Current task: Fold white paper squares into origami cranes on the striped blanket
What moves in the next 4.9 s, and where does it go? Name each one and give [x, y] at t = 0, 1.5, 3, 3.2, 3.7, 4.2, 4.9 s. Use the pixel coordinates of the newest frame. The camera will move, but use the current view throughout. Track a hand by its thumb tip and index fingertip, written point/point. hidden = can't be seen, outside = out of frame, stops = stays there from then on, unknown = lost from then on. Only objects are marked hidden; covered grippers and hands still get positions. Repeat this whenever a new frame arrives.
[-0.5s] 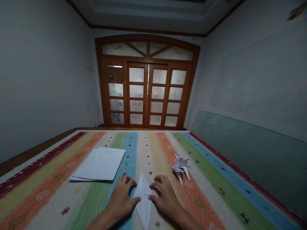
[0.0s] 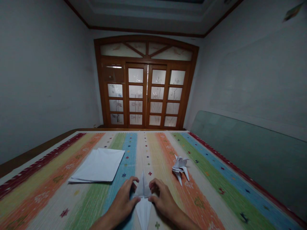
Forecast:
left hand: [136, 199]/[139, 183] [132, 198]/[142, 195] [140, 195]/[143, 194] [139, 195]/[142, 194] [140, 199]/[145, 196] [141, 216]/[144, 202] [143, 214]/[145, 205]
right hand: [152, 199]/[149, 189] [157, 199]/[147, 200] [152, 193]/[147, 195] [153, 193]/[147, 195] [149, 201]/[146, 197] [151, 197]/[146, 197] [150, 198]/[146, 197]

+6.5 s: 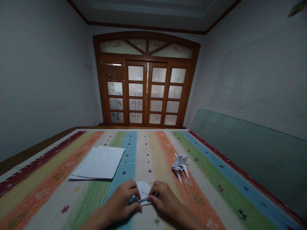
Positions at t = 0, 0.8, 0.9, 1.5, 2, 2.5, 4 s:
left hand: [140, 205]/[140, 203] [136, 198]/[138, 197] [137, 199]/[139, 198] [134, 198]/[140, 195] [132, 196]/[139, 188] [134, 195]/[139, 189] [135, 195]/[139, 200]
right hand: [149, 199]/[148, 200] [154, 198]/[150, 199] [155, 197]/[149, 198] [148, 199]/[146, 200] [149, 197]/[145, 196] [149, 197]/[142, 184] [148, 194]/[142, 194]

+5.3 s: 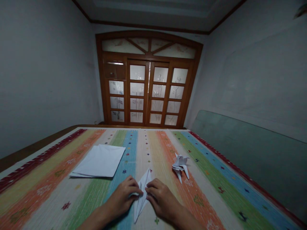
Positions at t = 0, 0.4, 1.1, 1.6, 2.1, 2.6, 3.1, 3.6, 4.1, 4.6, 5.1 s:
partly folded white paper crane: [143, 194] [143, 195] [144, 195] [143, 195] [144, 198] [144, 202] [143, 203] [141, 202] [141, 201] [141, 199] [142, 195]
left hand: [137, 197]/[144, 197] [142, 201]/[145, 192] [141, 197]/[144, 198] [140, 193]/[145, 199] [140, 192]/[145, 201] [143, 195]/[148, 199] [141, 192]/[143, 196] [138, 194]/[141, 197] [138, 193]/[141, 197] [139, 195]/[139, 197] [138, 189]/[137, 194]

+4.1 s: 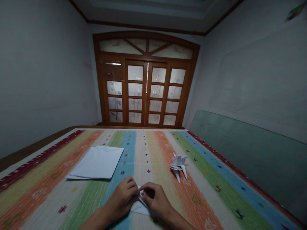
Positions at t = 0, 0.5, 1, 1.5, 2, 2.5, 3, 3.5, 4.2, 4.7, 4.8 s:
partly folded white paper crane: [140, 202] [140, 200] [140, 196] [141, 194] [140, 190] [141, 193] [141, 193] [142, 192] [141, 185] [142, 182] [142, 182]
left hand: [136, 194]/[139, 198] [138, 196]/[138, 198] [136, 190]/[136, 195] [134, 188]/[133, 192] [132, 185]/[131, 191] [133, 187]/[132, 192] [133, 189]/[132, 194] [134, 187]/[135, 192] [137, 190]/[135, 198] [135, 189]/[137, 195] [135, 190]/[137, 196]
right hand: [144, 198]/[138, 193] [146, 202]/[140, 191] [149, 194]/[143, 192] [151, 189]/[149, 192] [153, 183]/[155, 187] [156, 187]/[153, 190] [157, 192]/[151, 192] [154, 188]/[150, 191] [147, 190]/[144, 191] [147, 189]/[147, 194] [147, 188]/[148, 196]

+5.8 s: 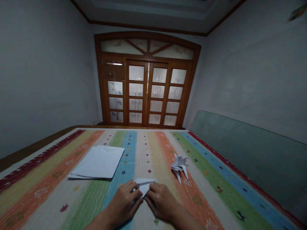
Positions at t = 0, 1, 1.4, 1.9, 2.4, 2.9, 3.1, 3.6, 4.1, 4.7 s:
partly folded white paper crane: [143, 187] [142, 187] [142, 188] [143, 190] [143, 190] [144, 190] [144, 190] [143, 192] stops
left hand: [140, 197]/[142, 198] [138, 191]/[139, 195] [138, 191]/[140, 185] [138, 191]/[141, 187] [139, 191]/[141, 193] [138, 192]/[140, 194] [138, 191]/[143, 190] [138, 191]/[138, 194] [138, 195]/[139, 200] [137, 191]/[138, 196]
right hand: [147, 198]/[146, 199] [149, 189]/[146, 184] [149, 190]/[144, 181] [148, 191]/[143, 186] [148, 191]/[144, 191] [149, 190]/[144, 184] [149, 190]/[144, 187] [151, 192]/[147, 193] [150, 193]/[148, 200] [149, 195]/[146, 195]

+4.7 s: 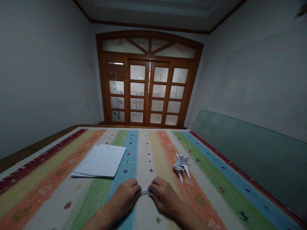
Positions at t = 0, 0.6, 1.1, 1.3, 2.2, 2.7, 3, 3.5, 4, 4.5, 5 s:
left hand: [139, 190]/[140, 195] [141, 190]/[143, 192] [142, 183]/[143, 185] [145, 183]/[142, 184] [144, 186]/[146, 182] [144, 189]/[145, 181] [145, 190]/[145, 181] [147, 185]/[145, 189] [146, 185]/[143, 179] [147, 185]/[147, 188] [148, 187]/[148, 188]
right hand: [151, 194]/[148, 194] [149, 193]/[144, 185] [152, 185]/[149, 182] [145, 190]/[147, 181] [150, 186]/[146, 183] [150, 188]/[146, 181] [150, 189]/[146, 180] [145, 187]/[149, 192] [147, 186]/[150, 180] [147, 184]/[145, 192] [146, 186]/[145, 190]

